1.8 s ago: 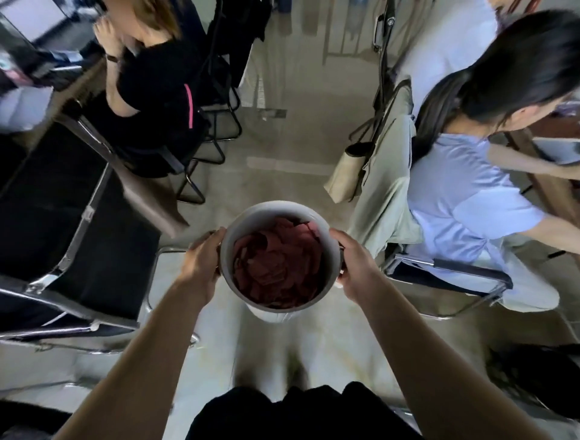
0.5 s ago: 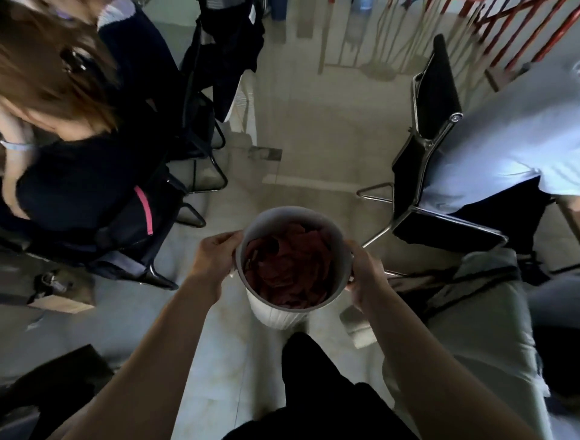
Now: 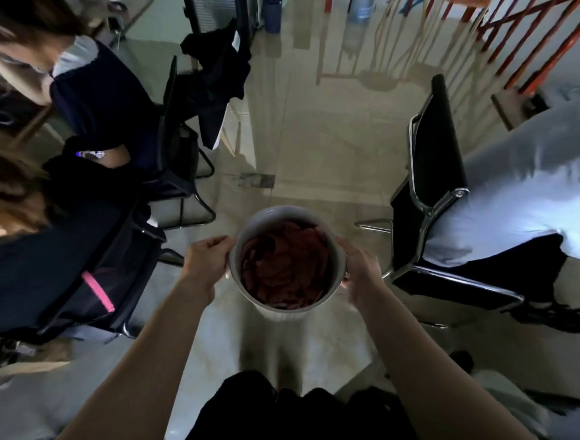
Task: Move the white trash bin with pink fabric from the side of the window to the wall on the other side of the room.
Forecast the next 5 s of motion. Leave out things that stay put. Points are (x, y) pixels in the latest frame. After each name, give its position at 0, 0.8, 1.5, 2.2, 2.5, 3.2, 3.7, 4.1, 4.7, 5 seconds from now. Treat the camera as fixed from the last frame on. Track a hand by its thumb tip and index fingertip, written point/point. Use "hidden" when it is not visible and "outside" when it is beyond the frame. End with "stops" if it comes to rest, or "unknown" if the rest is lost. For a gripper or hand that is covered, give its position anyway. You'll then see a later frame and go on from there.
white trash bin with pink fabric: (286, 262) (294, 122) (317, 51) (322, 21) outside outside outside outside outside outside
left hand: (237, 236)/(240, 238) (261, 97)/(263, 99) (293, 32)/(291, 35) (302, 3)/(301, 7) outside outside outside outside outside outside
right hand: (328, 235)/(324, 240) (327, 100)/(324, 105) (343, 39)/(342, 43) (343, 7)/(342, 11) outside outside outside outside outside outside

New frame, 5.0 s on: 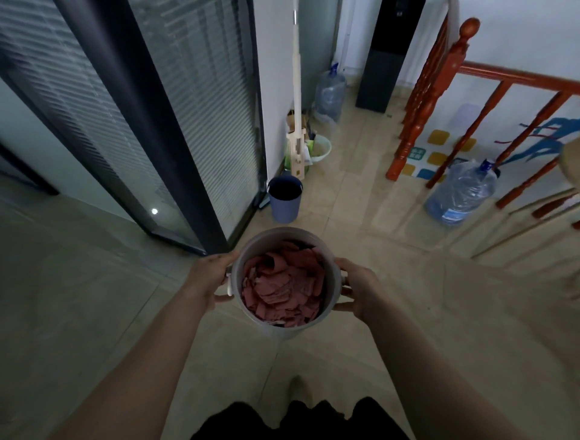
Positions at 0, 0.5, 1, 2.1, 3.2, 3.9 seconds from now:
white trash bin with pink fabric: (285, 281) (274, 212) (268, 192) (269, 219) (259, 181) hidden
left hand: (243, 248)/(242, 255) (243, 188)/(243, 195) (242, 179)/(243, 183) (255, 216)/(258, 220) (191, 207)/(191, 210) outside
right hand: (330, 260)/(325, 267) (307, 198)/(304, 203) (292, 179)/(293, 187) (280, 214)/(278, 215) (205, 193)/(204, 196) outside

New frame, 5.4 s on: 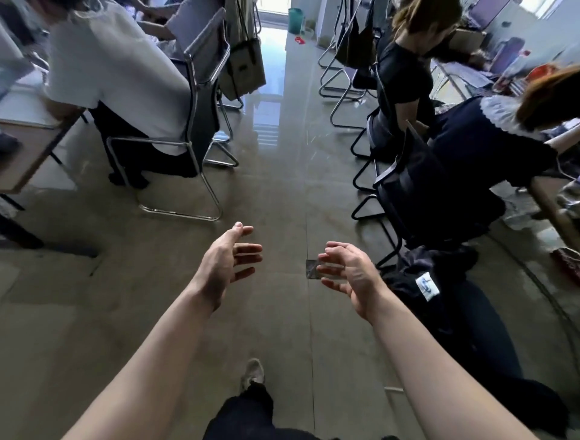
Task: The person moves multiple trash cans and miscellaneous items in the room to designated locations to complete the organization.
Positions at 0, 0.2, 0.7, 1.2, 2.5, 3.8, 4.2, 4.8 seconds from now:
left hand: (238, 221)/(255, 227) (240, 178)/(253, 183) (267, 105)/(271, 111) (279, 62)/(282, 71) outside outside outside outside
right hand: (325, 247)/(324, 243) (310, 206)/(312, 202) (311, 130)/(311, 132) (317, 78)/(316, 81) (325, 5)/(323, 8) outside outside outside

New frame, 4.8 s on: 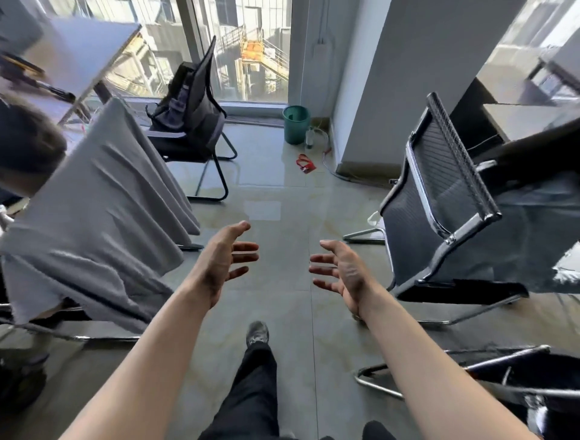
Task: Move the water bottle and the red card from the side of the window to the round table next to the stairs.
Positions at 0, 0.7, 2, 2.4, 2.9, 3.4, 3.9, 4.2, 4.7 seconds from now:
red card with red lanyard: (307, 166) (307, 166) (307, 166) (307, 166) (307, 166) (307, 166) (310, 167) (311, 157) (315, 146)
left hand: (244, 218)/(253, 220) (262, 95)/(270, 105) (301, 27)/(303, 35) (298, 41)/(299, 44) (306, 94)/(303, 99) (309, 153)/(305, 156) (309, 168)/(306, 167) (309, 154)/(307, 156) (314, 130)/(313, 127)
right hand: (321, 238)/(317, 241) (307, 113)/(303, 119) (328, 45)/(327, 51) (320, 53)/(320, 58) (319, 100)/(318, 105) (315, 156)/(313, 159) (311, 163)/(312, 165) (309, 155)/(309, 157) (313, 148)/(313, 147)

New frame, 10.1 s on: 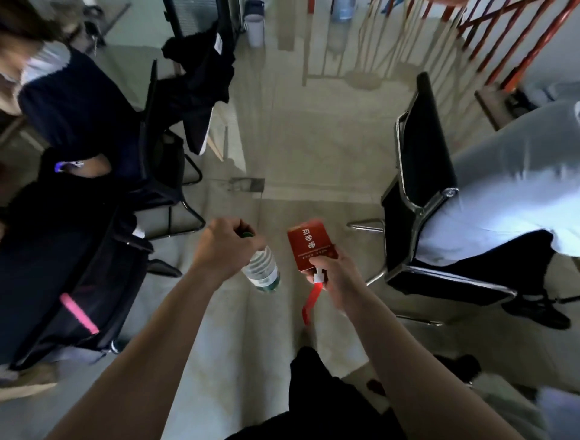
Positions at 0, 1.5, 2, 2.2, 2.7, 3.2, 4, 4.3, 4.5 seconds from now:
red card with red lanyard: (312, 245) (308, 38) outside outside outside outside outside stops
clear water bottle with green cap: (260, 265) (279, 23) outside outside outside outside outside outside outside
left hand: (263, 242)/(256, 242) (280, 8)/(278, 5) outside outside outside outside outside outside outside
right hand: (311, 263)/(311, 254) (308, 43)/(307, 48) outside outside outside outside outside outside outside

